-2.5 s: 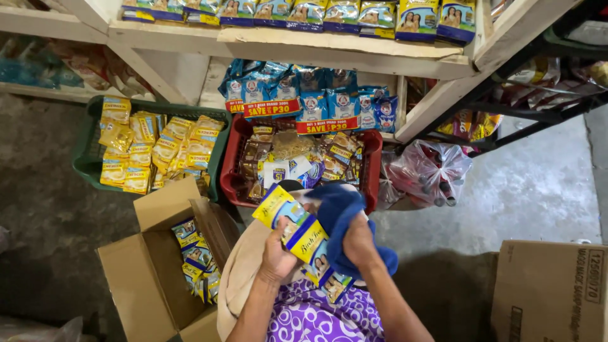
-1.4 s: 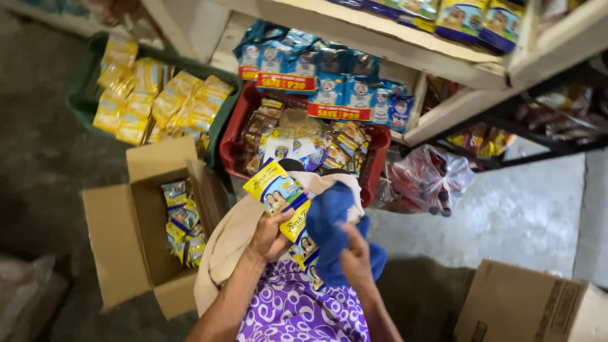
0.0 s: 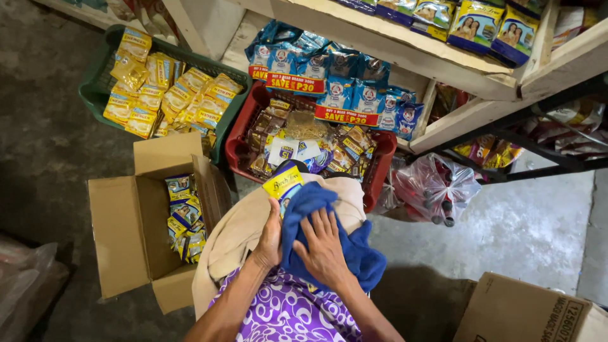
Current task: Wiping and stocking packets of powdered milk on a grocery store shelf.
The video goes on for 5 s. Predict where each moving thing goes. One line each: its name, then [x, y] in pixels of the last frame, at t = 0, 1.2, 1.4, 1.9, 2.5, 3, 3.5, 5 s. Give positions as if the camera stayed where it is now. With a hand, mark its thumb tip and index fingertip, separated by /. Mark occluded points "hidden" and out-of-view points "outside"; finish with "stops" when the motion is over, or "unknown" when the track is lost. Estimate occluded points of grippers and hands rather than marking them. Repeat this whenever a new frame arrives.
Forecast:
strip of yellow and blue powdered milk packets: [287, 193] [307, 212] [315, 207] [293, 194] [280, 174] [294, 189] [309, 225] [296, 198]
blue cloth: [333, 237] [351, 243] [357, 239] [334, 233] [324, 216] [335, 219] [348, 231] [352, 219]
left hand: [271, 198]/[308, 193] [309, 219]/[320, 209] [332, 235]/[331, 218] [276, 187]/[313, 183] [285, 201]/[309, 192] [289, 193]/[321, 192] [314, 215]/[311, 214] [312, 206]/[351, 210]
right hand: [294, 241]/[303, 217] [329, 214]/[326, 207] [338, 209]/[336, 199] [310, 252]/[303, 235] [298, 240]/[288, 215] [302, 234]/[303, 210] [329, 225]/[323, 206] [327, 229]/[329, 206]

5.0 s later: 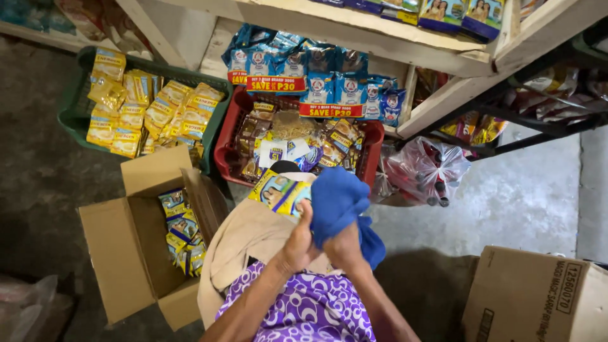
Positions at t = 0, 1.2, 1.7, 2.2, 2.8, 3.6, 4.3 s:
strip of yellow and blue powdered milk packets: [285, 197] [301, 201] [311, 215] [309, 207] [305, 201] [319, 223] [306, 245]
blue cloth: [342, 211] [353, 228] [364, 218] [367, 240] [360, 228] [391, 247] [362, 275]
left hand: [301, 202]/[341, 201] [314, 209]/[331, 203] [308, 213]/[333, 210] [318, 216]/[341, 215] [311, 215]/[328, 215] [311, 238]/[317, 260] [313, 214]/[317, 194]
right hand: [319, 224]/[318, 200] [340, 244]/[335, 221] [380, 204]/[371, 197] [343, 254]/[344, 237] [345, 225]/[347, 207] [402, 243]/[395, 235] [366, 286]/[361, 290]

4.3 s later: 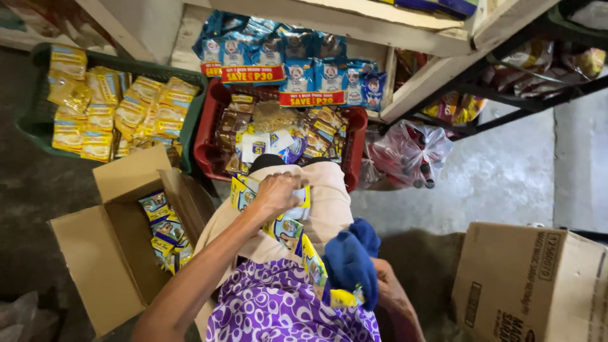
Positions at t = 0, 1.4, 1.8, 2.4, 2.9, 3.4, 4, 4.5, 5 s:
strip of yellow and blue powdered milk packets: [295, 236] [279, 238] [278, 232] [278, 229] [295, 214] [290, 221] [303, 230] [298, 221] [288, 242]
blue cloth: [351, 261] [331, 233] [333, 231] [335, 230] [356, 200] [326, 184] [318, 180] [312, 173] [317, 188]
left hand: [299, 203]/[302, 183] [290, 187]/[267, 194] [287, 202]/[267, 185] [299, 195]/[298, 177] [267, 179]/[306, 166] [254, 184]/[306, 178] [278, 189]/[309, 180] [262, 179]/[298, 166] [253, 172]/[281, 171]
right hand: [357, 272]/[352, 276] [320, 230]/[306, 224] [320, 221]/[305, 218] [325, 218]/[308, 216] [339, 226]/[343, 210] [305, 197]/[299, 172] [294, 182]/[294, 153] [283, 168]/[282, 149] [286, 185]/[281, 162]

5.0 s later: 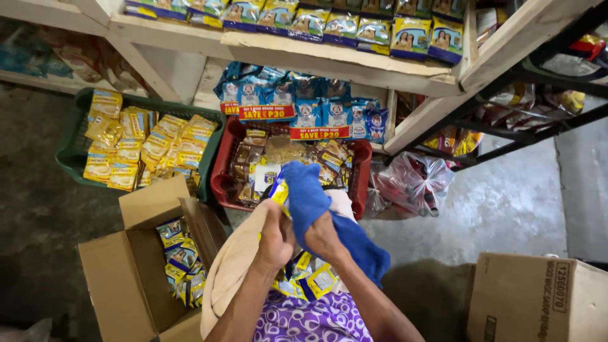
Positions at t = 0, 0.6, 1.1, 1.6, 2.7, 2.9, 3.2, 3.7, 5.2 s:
strip of yellow and blue powdered milk packets: [299, 266] [293, 216] [296, 220] [292, 222] [299, 224] [279, 198] [275, 195] [273, 193] [294, 245]
blue cloth: [325, 217] [338, 225] [335, 217] [331, 212] [345, 234] [333, 221] [324, 234] [311, 230] [325, 225]
left hand: [268, 201]/[293, 200] [288, 204]/[306, 194] [274, 196]/[307, 187] [273, 197]/[312, 190] [285, 204]/[298, 183] [270, 190]/[286, 173] [269, 190]/[286, 172] [243, 192]/[295, 180] [267, 209]/[307, 200]
right hand: [297, 214]/[292, 192] [309, 205]/[314, 190] [308, 213]/[312, 199] [303, 214]/[304, 207] [320, 208]/[316, 201] [307, 232]/[306, 220] [292, 229]/[286, 220] [285, 242]/[280, 222] [295, 238]/[297, 207]

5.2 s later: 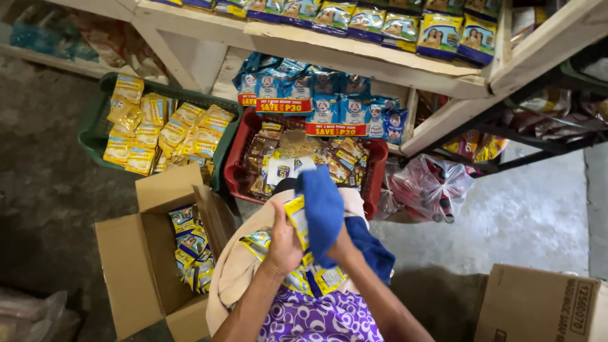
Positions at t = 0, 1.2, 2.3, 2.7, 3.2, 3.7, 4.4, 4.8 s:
strip of yellow and blue powdered milk packets: [300, 237] [274, 206] [264, 192] [294, 208] [314, 245] [309, 244] [281, 261] [286, 246]
blue cloth: [333, 219] [323, 229] [320, 215] [371, 240] [379, 261] [480, 298] [328, 272] [322, 263]
left hand: [274, 200]/[316, 193] [257, 191]/[284, 173] [165, 144]/[269, 92] [250, 169]/[257, 135] [319, 243]/[327, 234] [321, 256]/[329, 236] [281, 260]/[333, 258] [276, 252]/[319, 247]
right hand: [301, 230]/[304, 199] [293, 223]/[294, 213] [304, 215]/[299, 196] [369, 250]/[370, 236] [388, 287]/[381, 279] outside [305, 279]/[299, 247] [307, 249]/[311, 243]

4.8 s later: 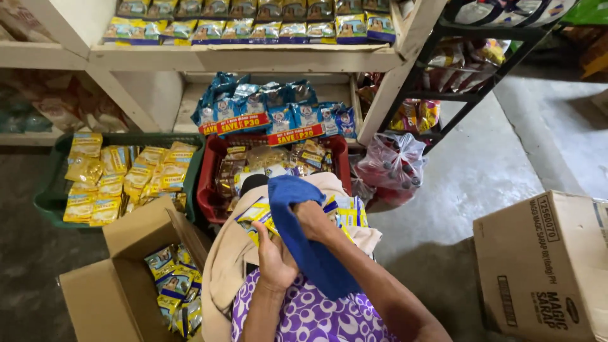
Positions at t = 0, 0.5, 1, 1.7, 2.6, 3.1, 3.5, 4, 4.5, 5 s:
strip of yellow and blue powdered milk packets: [264, 219] [261, 224] [271, 218] [293, 215] [269, 219] [272, 220] [270, 217] [265, 215] [262, 213] [268, 209]
blue cloth: [302, 233] [299, 231] [310, 237] [338, 238] [314, 236] [317, 239] [315, 233] [309, 227] [308, 228] [310, 235]
left hand: [256, 225]/[293, 214] [259, 225]/[290, 209] [248, 216]/[281, 199] [281, 226]/[303, 209] [262, 225]/[294, 212] [265, 227]/[292, 212] [259, 225]/[287, 211] [256, 224]/[286, 208] [261, 220]/[296, 208] [248, 214]/[283, 196]
right hand: [285, 221]/[288, 219] [280, 224]/[272, 207] [301, 251]/[295, 231] [329, 222]/[333, 205] [295, 257]/[292, 243] [300, 246]/[300, 229] [297, 246]/[294, 222] [294, 250]/[289, 234] stops

